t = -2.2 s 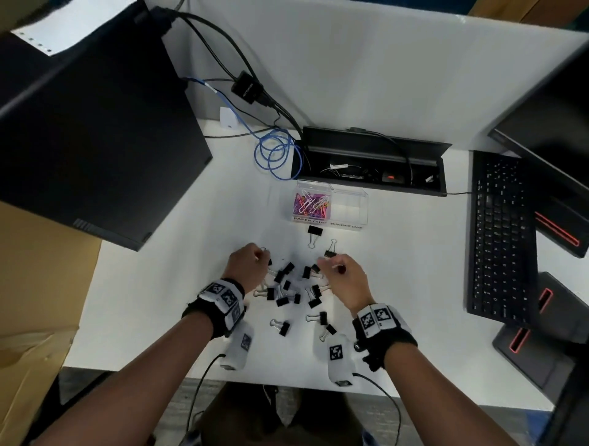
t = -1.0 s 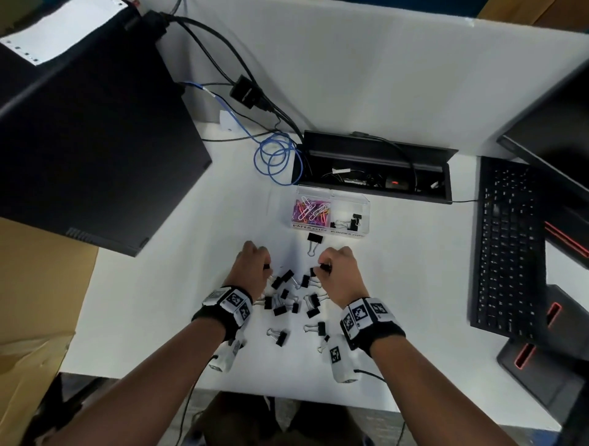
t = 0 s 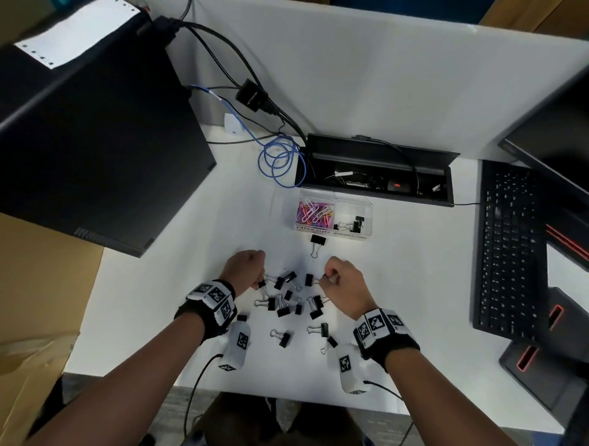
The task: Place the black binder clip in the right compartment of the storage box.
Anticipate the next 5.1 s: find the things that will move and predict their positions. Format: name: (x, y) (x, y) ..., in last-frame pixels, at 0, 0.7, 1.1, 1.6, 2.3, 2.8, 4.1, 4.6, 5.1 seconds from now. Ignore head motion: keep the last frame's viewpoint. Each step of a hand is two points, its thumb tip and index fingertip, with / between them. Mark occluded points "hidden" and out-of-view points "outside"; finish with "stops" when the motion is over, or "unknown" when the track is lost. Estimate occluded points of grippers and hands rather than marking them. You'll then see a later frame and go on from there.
black binder clip: (318, 302) (318, 302) (318, 302) (318, 302) (318, 302) (318, 302) (335, 289) (335, 288) (345, 286)
black binder clip: (279, 283) (279, 269) (275, 270) (343, 217) hidden hidden hidden hidden hidden
left hand: (260, 257)/(262, 272) (277, 275)/(271, 268) (276, 272)/(270, 263) (347, 222)/(344, 231) (261, 294)/(265, 274) (253, 289)/(259, 282) (270, 299)/(265, 290) (261, 275)/(261, 287) (273, 303)/(265, 292)
right hand: (324, 280)/(330, 279) (338, 259)/(349, 257) (341, 266)/(347, 262) (359, 243)/(358, 222) (312, 280)/(307, 262) (310, 278)/(311, 271) (326, 286)/(324, 275) (338, 276)/(326, 277) (340, 273)/(333, 274)

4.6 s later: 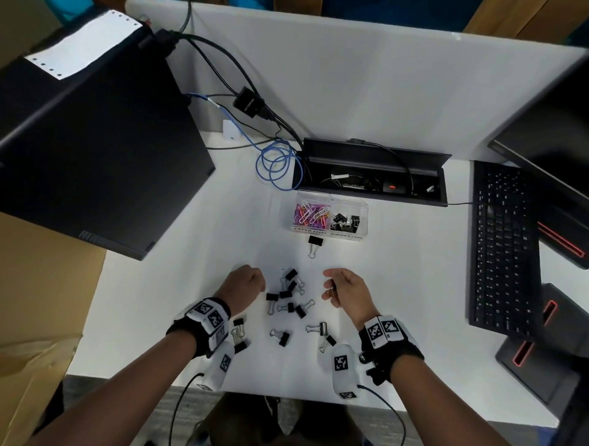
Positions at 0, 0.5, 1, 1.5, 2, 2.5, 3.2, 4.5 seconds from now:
black binder clip: (240, 346) (240, 346) (240, 346) (240, 346) (240, 346) (240, 346) (246, 318) (282, 280)
black binder clip: (272, 299) (268, 295) (345, 208) hidden hidden hidden hidden hidden
black binder clip: (333, 287) (342, 285) (361, 217) hidden hidden hidden hidden hidden
left hand: (260, 276)/(260, 287) (272, 303)/(264, 292) (347, 216)/(344, 213) (247, 297)/(263, 286) (234, 322)/(239, 320) (225, 305)/(232, 307) (251, 326)/(245, 311) (288, 259)/(292, 255)
right hand: (335, 275)/(323, 277) (337, 272)/(331, 274) (362, 211)/(361, 213) (321, 254)/(313, 242) (288, 290)/(291, 280) (306, 272)/(293, 276) (288, 278)/(295, 281) (336, 243)/(327, 238)

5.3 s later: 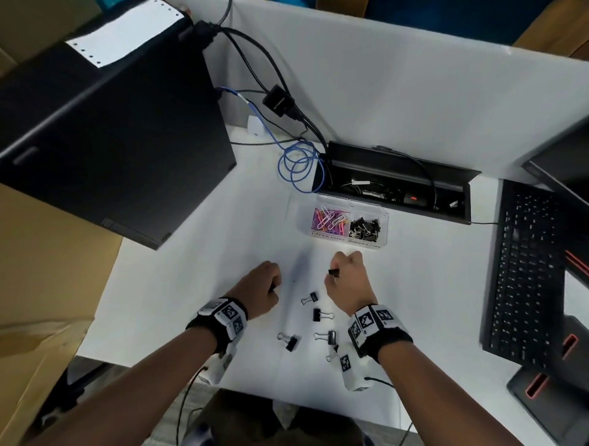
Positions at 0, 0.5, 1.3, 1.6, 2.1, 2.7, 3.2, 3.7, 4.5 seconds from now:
black binder clip: (291, 343) (290, 342) (307, 278) (331, 257) (372, 222) hidden hidden hidden hidden
black binder clip: (318, 315) (318, 315) (318, 315) (318, 315) (318, 315) (347, 318) (355, 313) (357, 306) hidden
left hand: (270, 293)/(276, 286) (288, 358)/(294, 331) (317, 290)/(310, 275) (337, 267)/(335, 259) (372, 228)/(376, 214) (324, 355)/(339, 338) (321, 326)/(329, 327) (333, 352)/(337, 337) (367, 207)/(365, 218)
right hand: (330, 277)/(332, 270) (332, 288)/(320, 292) (333, 298)/(335, 301) (354, 270)/(354, 274) (384, 217)/(382, 213) (346, 328)/(343, 316) (356, 321)/(350, 307) (358, 307)/(357, 301) (382, 230)/(375, 219)

